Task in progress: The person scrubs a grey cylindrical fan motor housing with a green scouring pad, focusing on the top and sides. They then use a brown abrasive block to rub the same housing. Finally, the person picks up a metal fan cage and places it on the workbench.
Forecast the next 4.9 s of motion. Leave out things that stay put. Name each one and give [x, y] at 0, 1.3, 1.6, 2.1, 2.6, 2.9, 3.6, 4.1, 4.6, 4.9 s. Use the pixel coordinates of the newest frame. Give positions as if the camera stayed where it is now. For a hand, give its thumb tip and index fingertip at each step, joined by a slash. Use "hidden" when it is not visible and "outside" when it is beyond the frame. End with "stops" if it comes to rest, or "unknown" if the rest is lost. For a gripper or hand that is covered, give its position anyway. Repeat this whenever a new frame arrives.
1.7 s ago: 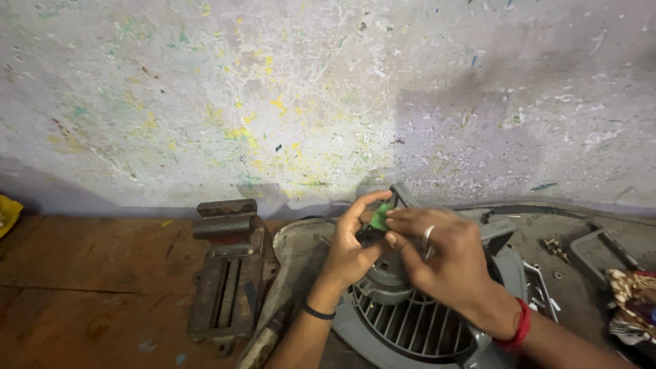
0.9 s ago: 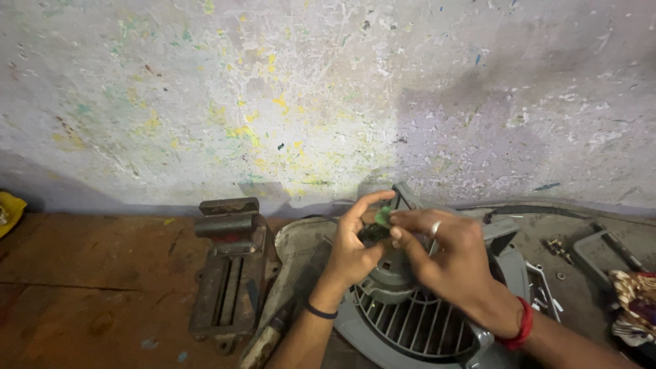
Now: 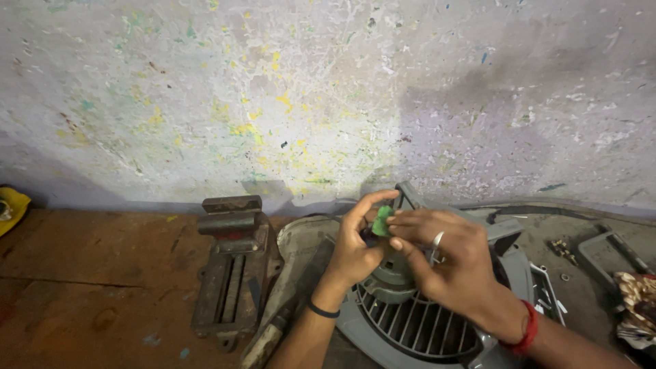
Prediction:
green-backed brown sandpaper: [384, 220] [386, 221] [390, 217] [382, 220] [383, 220] [402, 214] [397, 219] [396, 217] [393, 214] [397, 218]
right hand: [398, 239]/[394, 227] [402, 238]/[396, 228] [402, 237]/[397, 228] [391, 243]/[390, 228] [403, 237]/[392, 222] [416, 219]/[406, 208] [409, 222]/[400, 208] stops

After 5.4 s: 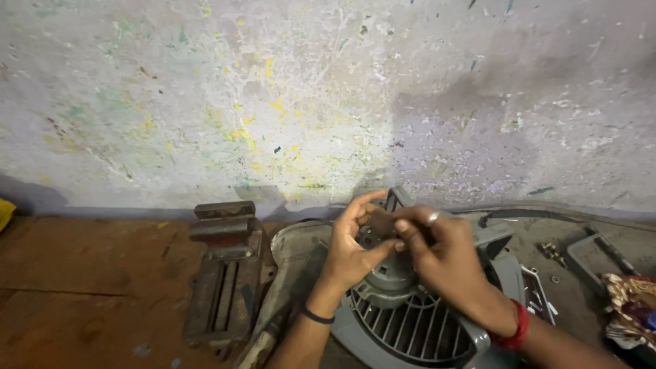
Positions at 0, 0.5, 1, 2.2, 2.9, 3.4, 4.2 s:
green-backed brown sandpaper: [384, 222] [385, 222] [399, 217] [385, 224] [398, 220] [386, 223] [391, 223]

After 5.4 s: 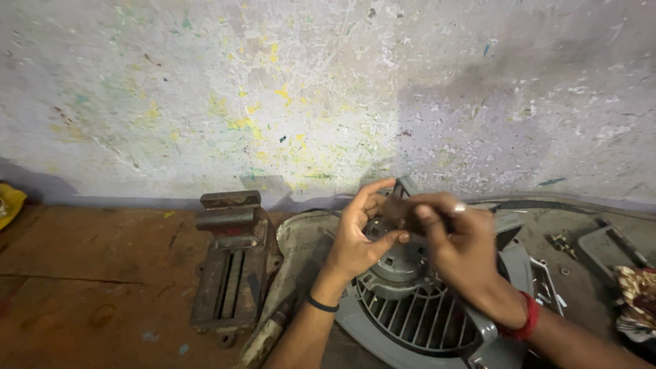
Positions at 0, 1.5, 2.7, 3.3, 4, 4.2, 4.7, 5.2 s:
green-backed brown sandpaper: [402, 213] [391, 214] [403, 211] [400, 215] [406, 209] [407, 208] [486, 172] [467, 161]
left hand: [411, 236]/[396, 182] [408, 236]/[394, 183] [411, 238]/[392, 180] [403, 236]/[396, 182] [409, 234]/[392, 179] [409, 235]/[391, 178] [409, 238]/[409, 227] [411, 235]/[400, 222]
right hand: [417, 209]/[407, 201] [415, 209]/[407, 203] [419, 208]/[408, 201] [415, 211]/[407, 203] [421, 205]/[411, 200] [427, 204]/[417, 197] [518, 157]/[507, 153] [490, 149]/[479, 147]

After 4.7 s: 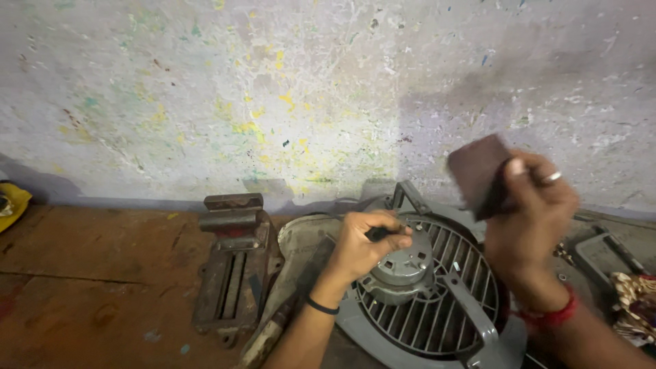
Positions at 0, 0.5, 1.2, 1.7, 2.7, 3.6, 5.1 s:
green-backed brown sandpaper: [484, 176] [466, 166] [455, 170] [455, 171] [447, 174] [382, 235] [377, 229]
left hand: [408, 241]/[408, 230] [410, 238]/[399, 225] [410, 233]/[406, 225] [409, 227]/[410, 227] [406, 234]/[399, 230] [397, 233]/[396, 232] [395, 234]/[378, 215]
right hand: [515, 162]/[504, 159] [488, 154]/[478, 152] [474, 153]/[464, 154] [473, 154]/[463, 156] [462, 159]/[451, 160] [418, 256]/[390, 235] [415, 249]/[385, 234]

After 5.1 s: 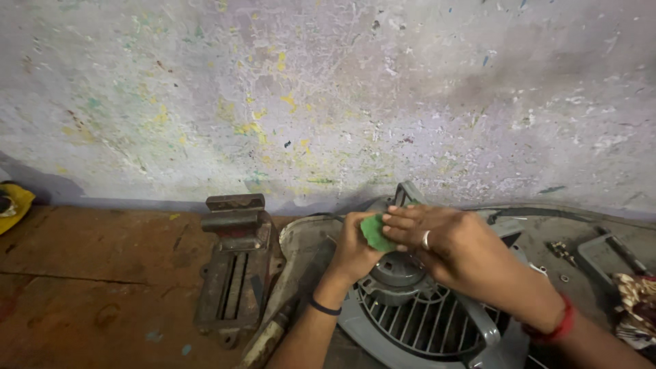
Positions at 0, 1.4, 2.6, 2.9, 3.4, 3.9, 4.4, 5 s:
green-backed brown sandpaper: [379, 232] [415, 224] [406, 226] [410, 233] [406, 236] [397, 229] [398, 234] [406, 233]
left hand: [397, 237]/[380, 218] [407, 239]/[406, 234] [401, 244]/[404, 238] [399, 239]/[399, 238] [393, 236]/[404, 228] [407, 241]/[411, 226] [399, 243]/[402, 236] [405, 243]/[407, 233]
right hand: [417, 252]/[388, 237] [428, 242]/[402, 216] [445, 249]/[395, 227] [443, 254]/[391, 232] [448, 255]/[388, 236] [443, 248]/[393, 217] [437, 250]/[390, 234] [443, 250]/[399, 220]

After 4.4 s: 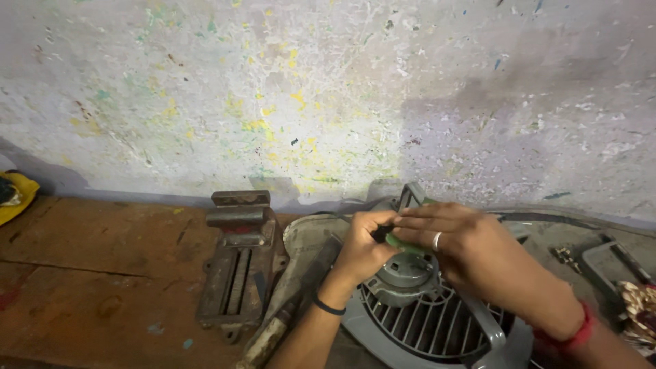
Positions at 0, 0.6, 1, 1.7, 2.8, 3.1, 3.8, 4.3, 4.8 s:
green-backed brown sandpaper: [406, 234] [414, 233] [415, 234] [414, 236] [414, 238] [408, 236] [430, 212] [405, 223] [402, 232]
left hand: [405, 243]/[408, 236] [412, 243]/[414, 233] [410, 242]/[413, 230] [404, 241]/[410, 231] [392, 242]/[410, 229] [396, 230]/[405, 222] [407, 231]/[413, 223] [410, 234]/[409, 226] [396, 230]/[401, 218]
right hand: [445, 251]/[398, 233] [451, 252]/[407, 220] [449, 260]/[408, 219] [444, 261]/[402, 225] [443, 279]/[405, 230] [436, 269]/[398, 228] [441, 216]/[421, 193] [441, 256]/[410, 212] [432, 266]/[397, 220]

